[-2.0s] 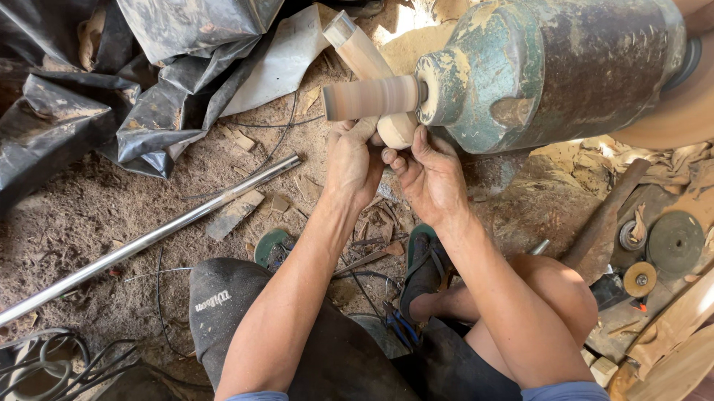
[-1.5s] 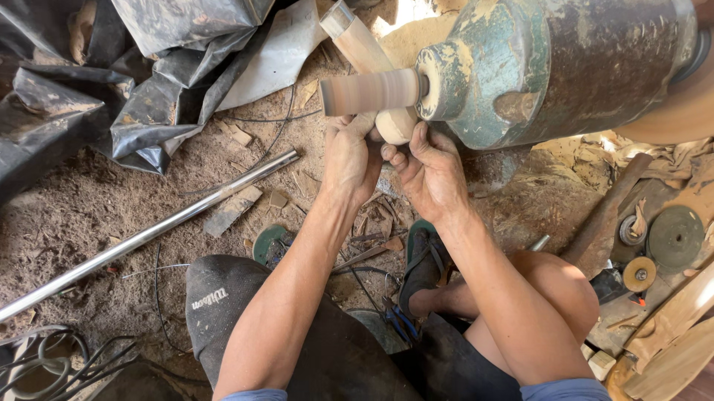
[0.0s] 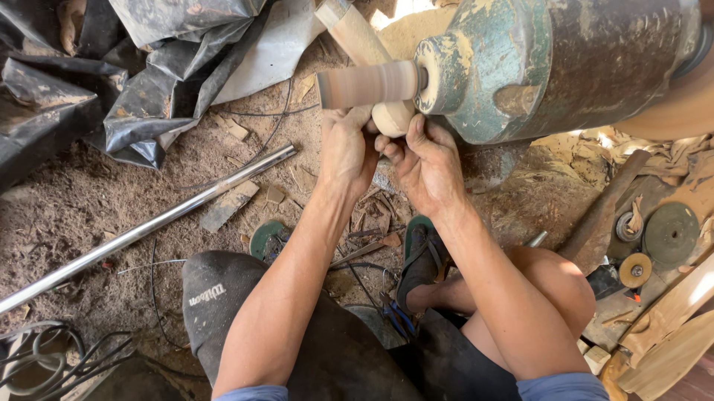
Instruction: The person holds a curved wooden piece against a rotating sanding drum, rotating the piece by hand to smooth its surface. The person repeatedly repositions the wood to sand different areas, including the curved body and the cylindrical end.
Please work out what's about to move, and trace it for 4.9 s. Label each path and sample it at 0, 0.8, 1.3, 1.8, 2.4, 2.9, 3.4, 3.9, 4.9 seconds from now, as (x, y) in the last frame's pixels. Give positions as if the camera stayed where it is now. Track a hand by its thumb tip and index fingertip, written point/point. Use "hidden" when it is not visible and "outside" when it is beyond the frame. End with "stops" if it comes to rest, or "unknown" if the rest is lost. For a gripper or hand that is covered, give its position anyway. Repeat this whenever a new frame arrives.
curved wooden handle with metal ferrule: (373, 62) (377, 74) (378, 71) (390, 111) (397, 113) (382, 64) (397, 101) (400, 117) (390, 72)
left hand: (371, 98)/(379, 99) (370, 93)/(384, 104) (370, 98)/(381, 102) (382, 124)/(396, 117) (389, 123)/(401, 103) (378, 95)/(383, 92) (385, 116)/(392, 91) (386, 131)/(390, 110) (380, 99)/(390, 101)
right hand: (417, 118)/(390, 118) (415, 125)/(390, 119) (412, 129)/(389, 115) (416, 167)/(394, 145) (416, 172)/(397, 147) (421, 125)/(391, 118) (422, 156)/(395, 146) (424, 168)/(395, 155) (429, 126)/(394, 123)

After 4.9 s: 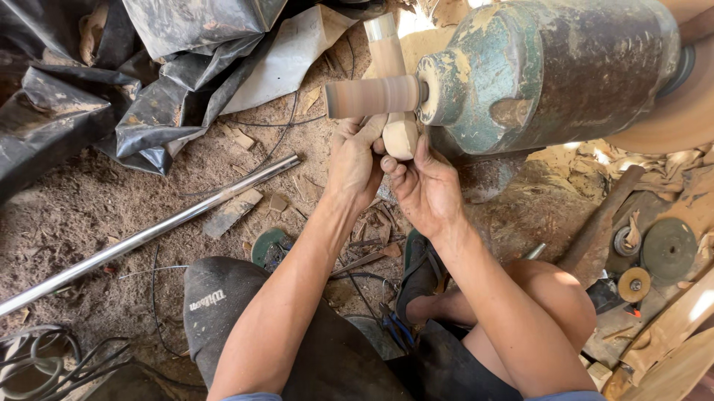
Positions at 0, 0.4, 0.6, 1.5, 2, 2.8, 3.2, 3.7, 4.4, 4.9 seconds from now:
curved wooden handle with metal ferrule: (392, 85) (392, 74) (393, 72) (394, 81) (393, 88) (385, 178) (401, 190) (405, 190) (406, 194) (384, 182)
left hand: (381, 110)/(392, 112) (381, 108)/(385, 104) (381, 109)/(385, 102) (384, 108)/(389, 101) (382, 117)/(389, 105) (369, 215)/(357, 189) (415, 255)/(398, 244) (425, 257)/(400, 242) (423, 258)/(396, 241) (336, 210)/(330, 183)
right hand: (429, 137)/(395, 133) (427, 127)/(397, 121) (427, 127)/(397, 121) (429, 137)/(396, 128) (426, 144)/(391, 136) (419, 161)/(391, 163) (429, 145)/(381, 153) (439, 143)/(389, 132) (443, 147)/(394, 147) (446, 148)/(410, 142)

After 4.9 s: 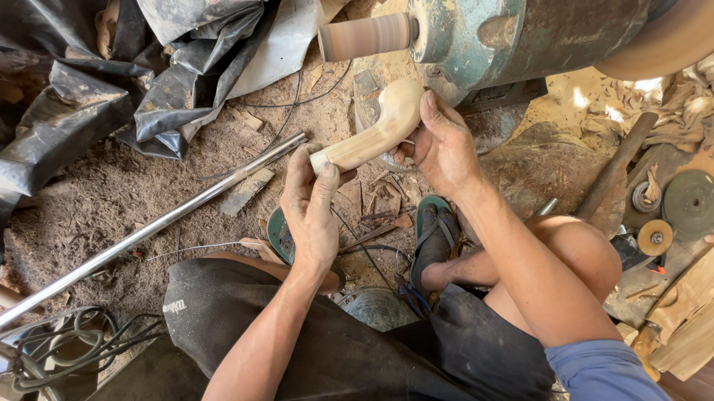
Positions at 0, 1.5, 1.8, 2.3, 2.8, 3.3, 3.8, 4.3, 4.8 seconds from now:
curved wooden handle with metal ferrule: (374, 136) (368, 104) (365, 67) (364, 33) (366, 33) (368, 21) stops
left hand: (327, 165)/(322, 142) (333, 79)/(351, 73) (308, 44)/(363, 46) (312, 19)/(345, 15) (315, 14)/(344, 7) (321, 2)/outside outside outside (348, 12)/outside
right hand: (433, 94)/(399, 96) (395, 104)/(368, 109) (398, 93)/(364, 99) (393, 81)/(367, 73) (393, 80)/(370, 71) (396, 74)/(375, 65) (394, 74)/(372, 67) (397, 71)/(372, 61) (399, 77)/(378, 61)

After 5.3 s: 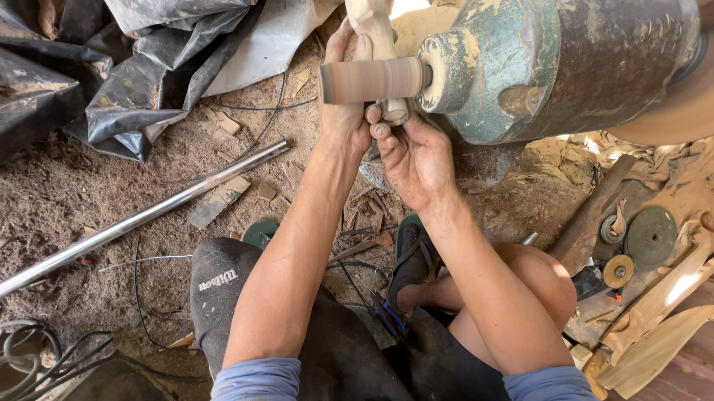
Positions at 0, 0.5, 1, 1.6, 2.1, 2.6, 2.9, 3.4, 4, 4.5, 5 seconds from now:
curved wooden handle with metal ferrule: (383, 51) (388, 57) (387, 56) (388, 53) (388, 55) (390, 55) (388, 59) (383, 49) (380, 99) (369, 111) (333, 146)
left hand: (360, 43)/(353, 24) (360, 57)/(372, 39) (362, 46)/(369, 34) (362, 52)/(373, 46) (358, 50)/(373, 44) (354, 55)/(364, 48) (358, 44)/(372, 42) (355, 45)/(364, 25) (347, 90)/(371, 93) (349, 105)/(354, 95) (307, 128)/(312, 111)
right hand: (406, 111)/(385, 95) (418, 113)/(399, 114) (411, 112)/(399, 113) (414, 107)/(394, 103) (413, 108)/(401, 112) (413, 108)/(390, 99) (413, 107)/(393, 107) (413, 104)/(393, 109) (402, 142)/(383, 138) (407, 143)/(374, 146) (370, 189)/(358, 167)

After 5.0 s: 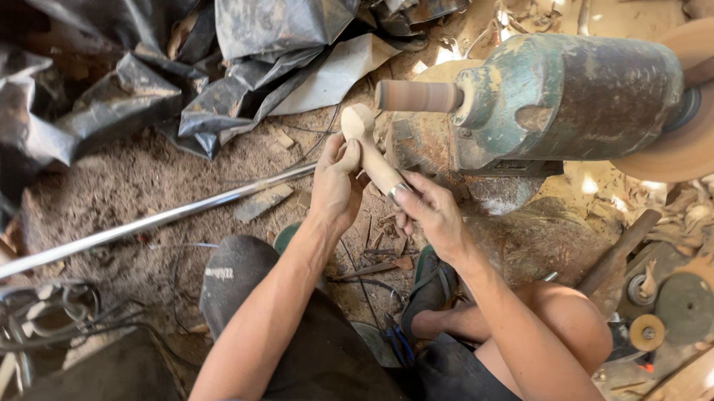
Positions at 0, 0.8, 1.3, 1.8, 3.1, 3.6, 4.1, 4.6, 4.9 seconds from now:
curved wooden handle with metal ferrule: (373, 156) (371, 150) (371, 159) (384, 174) (419, 148) (422, 143) (423, 158) (430, 160) (423, 145)
left hand: (353, 138)/(359, 126) (354, 139)/(355, 123) (350, 141)/(354, 124) (360, 143)/(378, 134) (398, 106)/(414, 101) (404, 107)/(415, 103) (404, 122)/(414, 108) (401, 120)/(420, 122) (404, 110)/(417, 106)
right hand: (400, 194)/(390, 178) (403, 210)/(392, 169) (382, 211)/(388, 184) (411, 160)/(392, 140) (410, 143)/(412, 127) (419, 132)/(414, 126) (415, 154)/(415, 137) (446, 144)/(419, 140) (440, 132)/(415, 133)

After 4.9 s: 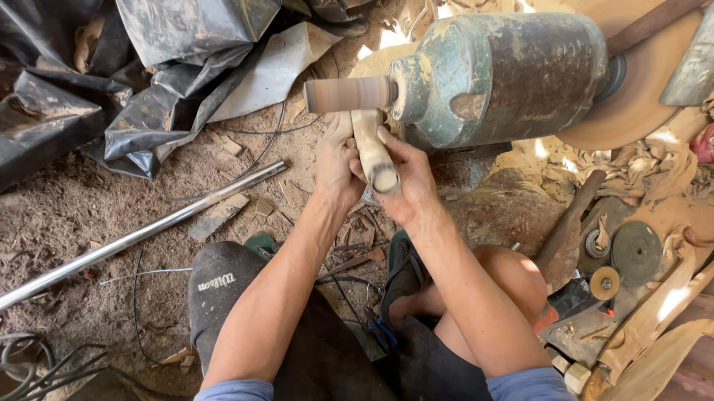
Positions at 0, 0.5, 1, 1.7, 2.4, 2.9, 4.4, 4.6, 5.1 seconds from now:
curved wooden handle with metal ferrule: (371, 145) (376, 132) (378, 138) (379, 147) (379, 136) (379, 136) (379, 141) (379, 148) (384, 175)
left hand: (347, 112)/(360, 106) (350, 111)/(352, 110) (348, 106)/(358, 100) (348, 115)/(360, 111) (349, 109)/(358, 104) (347, 107)/(358, 110) (350, 109)/(362, 104) (347, 108)/(365, 106) (362, 132)/(380, 131)
right hand: (385, 130)/(362, 134) (389, 120)/(367, 119) (389, 122)/(366, 123) (392, 131)/(366, 134) (392, 119)/(367, 123) (392, 120)/(367, 123) (394, 129)/(369, 130) (393, 138)/(369, 137) (398, 167)/(394, 138)

